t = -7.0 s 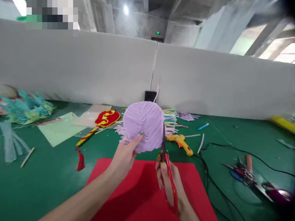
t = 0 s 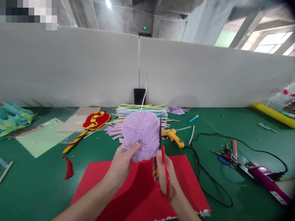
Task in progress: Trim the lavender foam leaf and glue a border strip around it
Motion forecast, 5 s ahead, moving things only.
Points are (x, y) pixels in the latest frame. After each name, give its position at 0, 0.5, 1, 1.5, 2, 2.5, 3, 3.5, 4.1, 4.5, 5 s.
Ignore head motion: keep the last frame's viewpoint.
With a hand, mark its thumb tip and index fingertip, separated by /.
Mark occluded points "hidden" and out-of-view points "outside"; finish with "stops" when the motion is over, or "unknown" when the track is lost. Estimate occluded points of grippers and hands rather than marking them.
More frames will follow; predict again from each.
left hand: (142, 142)/(141, 134) (142, 141)/(140, 133) (141, 140)/(140, 132) (143, 142)/(140, 133) (142, 141)/(139, 132) (137, 137)/(136, 129) (139, 139)/(138, 131) (138, 140)/(136, 136) (136, 139)/(135, 134) (136, 139)/(135, 134) (135, 138)/(135, 132)

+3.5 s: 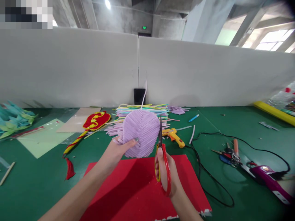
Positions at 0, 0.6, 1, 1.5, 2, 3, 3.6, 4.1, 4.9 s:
lavender leaf: (141, 133) (139, 132) (139, 133) (139, 133) (142, 135) (152, 141) (148, 134) (145, 137) (122, 122)
red and yellow handled scissors: (162, 152) (160, 152) (160, 152) (165, 150) (169, 145) (177, 147) (171, 145) (170, 145) (147, 164)
left hand: (138, 140)/(136, 136) (136, 139)/(135, 134) (136, 138)/(135, 134) (135, 138)/(135, 132) (139, 140)/(140, 133) (143, 143)/(145, 146) (143, 145)/(145, 138) (147, 148)/(148, 134) (129, 132)/(126, 121)
right hand: (158, 148)/(156, 161) (157, 148)/(156, 162) (157, 148)/(157, 162) (162, 145)/(159, 160) (155, 146)/(156, 149) (160, 145)/(164, 154) (154, 147)/(156, 149) (153, 148)/(157, 151) (142, 163)/(142, 174)

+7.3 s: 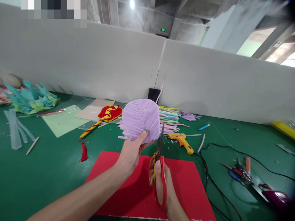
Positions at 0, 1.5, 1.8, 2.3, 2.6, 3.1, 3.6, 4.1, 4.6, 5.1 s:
lavender leaf: (141, 121) (144, 123) (144, 123) (144, 124) (146, 124) (142, 121) (144, 122) (154, 125) (147, 122) (150, 122)
red and yellow handled scissors: (159, 162) (162, 161) (162, 160) (166, 158) (169, 158) (171, 156) (169, 155) (170, 155) (173, 156) (173, 155)
left hand: (149, 131)/(144, 122) (152, 134)/(146, 124) (152, 134)/(147, 123) (151, 134)/(147, 124) (152, 135)/(147, 123) (148, 134)/(143, 120) (146, 137)/(144, 121) (150, 138)/(149, 125) (147, 132)/(144, 120) (146, 132)/(144, 120)
right hand: (157, 160)/(150, 167) (159, 157)/(155, 169) (159, 157)/(156, 171) (164, 152)/(158, 169) (162, 154)/(160, 168) (162, 154)/(164, 163) (159, 153)/(162, 162) (161, 152)/(163, 163) (163, 151)/(164, 162) (164, 151)/(165, 163)

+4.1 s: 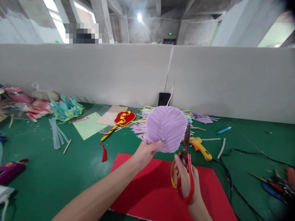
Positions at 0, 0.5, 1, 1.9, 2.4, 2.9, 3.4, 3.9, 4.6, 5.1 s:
lavender leaf: (166, 128) (159, 125) (161, 126) (162, 128) (161, 127) (161, 127) (167, 133) (188, 138) (168, 149) (178, 149)
red and yellow handled scissors: (185, 158) (188, 159) (188, 159) (189, 158) (185, 159) (181, 160) (193, 155) (211, 155) stops
left hand: (163, 140)/(161, 128) (160, 135)/(156, 123) (159, 135)/(156, 123) (160, 137)/(158, 125) (159, 136)/(155, 123) (160, 136)/(156, 123) (164, 141)/(163, 130) (165, 139)/(171, 144) (164, 144)/(167, 138) (158, 131)/(165, 142)

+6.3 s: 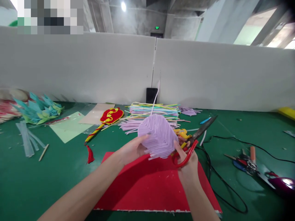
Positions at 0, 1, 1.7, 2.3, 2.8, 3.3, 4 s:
lavender leaf: (158, 136) (155, 145) (167, 139) (165, 138) (160, 135) (158, 141) (158, 141)
red and yellow handled scissors: (191, 142) (183, 141) (198, 142) (194, 142) (191, 144) (188, 143) (186, 143)
left hand: (150, 135)/(154, 136) (150, 136)/(150, 136) (154, 148)/(160, 147) (168, 171)/(172, 160) (166, 168)/(162, 154) (152, 161)/(151, 147) (135, 150)/(139, 144)
right hand: (176, 141)/(178, 138) (171, 143)/(175, 135) (181, 141)/(186, 136) (179, 142)/(183, 136) (175, 144)/(177, 137) (172, 145)/(175, 137) (171, 145)/(174, 138)

